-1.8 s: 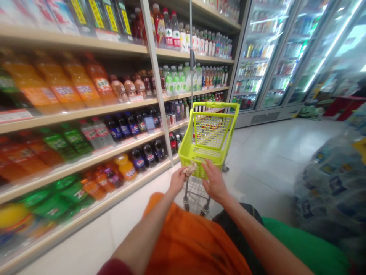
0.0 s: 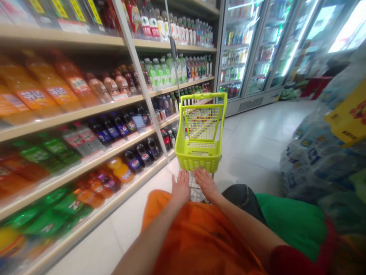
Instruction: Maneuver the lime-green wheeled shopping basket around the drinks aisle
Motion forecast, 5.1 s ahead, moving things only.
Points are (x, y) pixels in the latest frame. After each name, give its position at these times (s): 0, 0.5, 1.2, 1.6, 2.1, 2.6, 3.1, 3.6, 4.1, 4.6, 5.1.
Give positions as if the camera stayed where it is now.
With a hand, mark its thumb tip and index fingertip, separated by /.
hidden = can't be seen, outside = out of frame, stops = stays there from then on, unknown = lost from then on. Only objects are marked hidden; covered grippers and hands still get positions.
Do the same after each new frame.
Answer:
small white wiping cloth: (197, 172) (207, 170) (200, 161) (189, 170) (185, 168) (184, 165) (219, 155) (214, 156) (213, 159) (216, 156) (220, 155)
left hand: (186, 186)/(188, 172) (196, 184)/(199, 171) (188, 181)/(190, 167) (181, 182)/(182, 168) (178, 181)/(178, 167) (178, 168)/(176, 155) (181, 165)/(185, 155) (189, 169)/(191, 157) (193, 170)/(197, 156) (196, 163)/(198, 161) (206, 165)/(205, 167)
right hand: (198, 180)/(192, 173) (209, 177)/(201, 170) (204, 172)/(196, 164) (191, 178)/(184, 171) (185, 176)/(181, 171) (187, 170)/(180, 164) (221, 159)/(217, 150) (219, 161)/(214, 152) (217, 165)/(214, 155) (220, 162)/(216, 153) (224, 160)/(219, 153)

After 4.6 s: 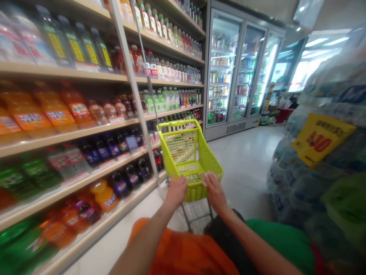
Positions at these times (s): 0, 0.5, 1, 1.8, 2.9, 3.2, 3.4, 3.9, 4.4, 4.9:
lime-green shopping cart: (189, 163) (189, 163) (189, 162) (191, 170) (176, 170) (175, 171) (176, 170) (176, 172) (180, 169) (181, 168)
small white wiping cloth: (205, 179) (208, 178) (202, 182) (225, 189) (200, 172) (211, 174) (196, 173) (206, 172) (194, 170) (192, 168)
left hand: (186, 186)/(188, 185) (195, 189)/(195, 190) (195, 182)/(196, 174) (208, 186)/(211, 180) (168, 184)/(173, 167) (170, 188)/(174, 169) (174, 186)/(176, 168) (163, 182)/(164, 165) (170, 181)/(171, 165) (191, 179)/(192, 164)
right hand: (209, 185)/(204, 175) (212, 183)/(207, 176) (209, 193)/(202, 182) (226, 195)/(222, 186) (203, 175)/(198, 167) (210, 176)/(208, 168) (198, 177)/(195, 167) (209, 174)/(205, 166) (197, 173)/(193, 166) (194, 173)/(191, 163)

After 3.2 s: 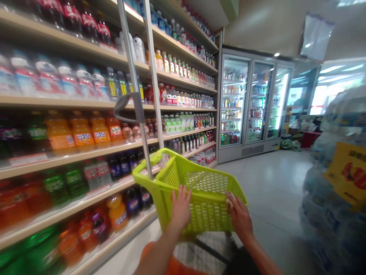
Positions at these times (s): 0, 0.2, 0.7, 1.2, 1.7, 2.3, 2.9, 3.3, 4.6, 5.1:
lime-green shopping cart: (190, 193) (191, 192) (191, 194) (196, 191) (197, 191) (199, 191) (197, 190) (198, 190) (197, 189) (195, 188)
small white wiping cloth: (229, 201) (213, 198) (224, 198) (211, 195) (209, 191) (180, 175) (178, 179) (183, 181) (182, 185) (199, 187)
left hand: (186, 211)/(191, 190) (190, 209)/(192, 190) (179, 204)/(181, 186) (186, 203)/(187, 185) (207, 203)/(208, 187) (179, 175)/(182, 171) (178, 183)/(178, 177) (181, 185)/(184, 179) (182, 192)/(181, 179) (183, 193)/(181, 179)
right hand: (228, 203)/(226, 193) (215, 202)/(211, 191) (227, 200)/(222, 191) (214, 198)/(210, 190) (211, 197)/(207, 186) (203, 196)/(199, 185) (206, 203)/(201, 193) (209, 203)/(205, 190) (183, 190)/(181, 180) (202, 190)/(200, 185)

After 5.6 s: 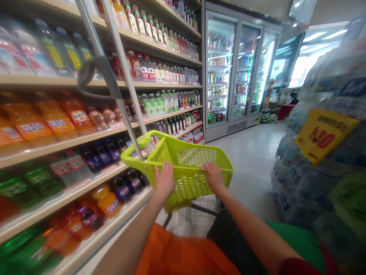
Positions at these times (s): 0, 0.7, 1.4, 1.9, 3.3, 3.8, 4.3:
small white wiping cloth: (204, 167) (205, 166) (193, 178) (216, 165) (191, 168) (174, 166) (153, 163)
left hand: (172, 179)/(171, 164) (180, 181)/(178, 166) (191, 164)/(202, 173) (167, 176)/(166, 163) (154, 182)/(154, 165) (155, 178)/(155, 164) (148, 176)/(148, 162)
right hand: (205, 168)/(203, 166) (208, 168)/(204, 165) (192, 181)/(191, 168) (217, 169)/(213, 163) (191, 171)/(187, 166) (178, 168)/(172, 165) (156, 166)/(151, 159)

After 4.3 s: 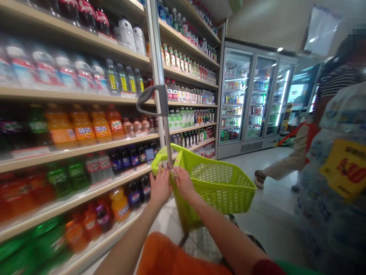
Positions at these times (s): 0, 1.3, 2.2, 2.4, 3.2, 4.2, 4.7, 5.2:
small white wiping cloth: (174, 172) (159, 139) (172, 189) (176, 202) (172, 178) (188, 180) (198, 181) (214, 178)
left hand: (170, 184)/(170, 170) (162, 184)/(164, 169) (163, 192)/(165, 176) (165, 202)/(167, 187) unknown
right hand: (177, 175)/(173, 168) (164, 146)/(157, 144) (176, 197)/(170, 193) (181, 210)/(173, 205) (172, 191)/(167, 186) (187, 193)/(181, 188) (199, 191)/(193, 184) (215, 192)/(208, 183)

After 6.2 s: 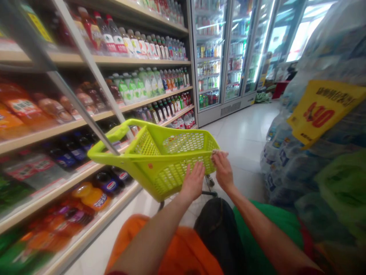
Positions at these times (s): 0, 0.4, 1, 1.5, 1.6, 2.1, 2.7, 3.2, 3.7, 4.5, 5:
small white wiping cloth: (216, 154) (211, 166) (199, 168) (186, 172) (185, 166) (177, 171) (163, 170) (154, 172) (134, 172) (161, 174) (180, 174)
left hand: (200, 181)/(205, 167) (195, 182)/(200, 168) (183, 180)/(188, 165) (174, 183)/(176, 168) (171, 182)/(173, 168) (161, 186)/(163, 171) (147, 189)/(148, 173) (135, 191)/(135, 174) (118, 198)/(117, 178) (145, 191)/(146, 174) (171, 185)/(173, 168)
right hand: (217, 166)/(212, 157) (212, 174)/(207, 166) (201, 176)/(193, 169) (190, 180)/(181, 174) (189, 178)/(180, 171) (180, 180)/(171, 175) (166, 182)/(156, 177) (157, 184)/(147, 179) (135, 186)/(126, 182) (166, 183)/(156, 178) (184, 181)/(175, 175)

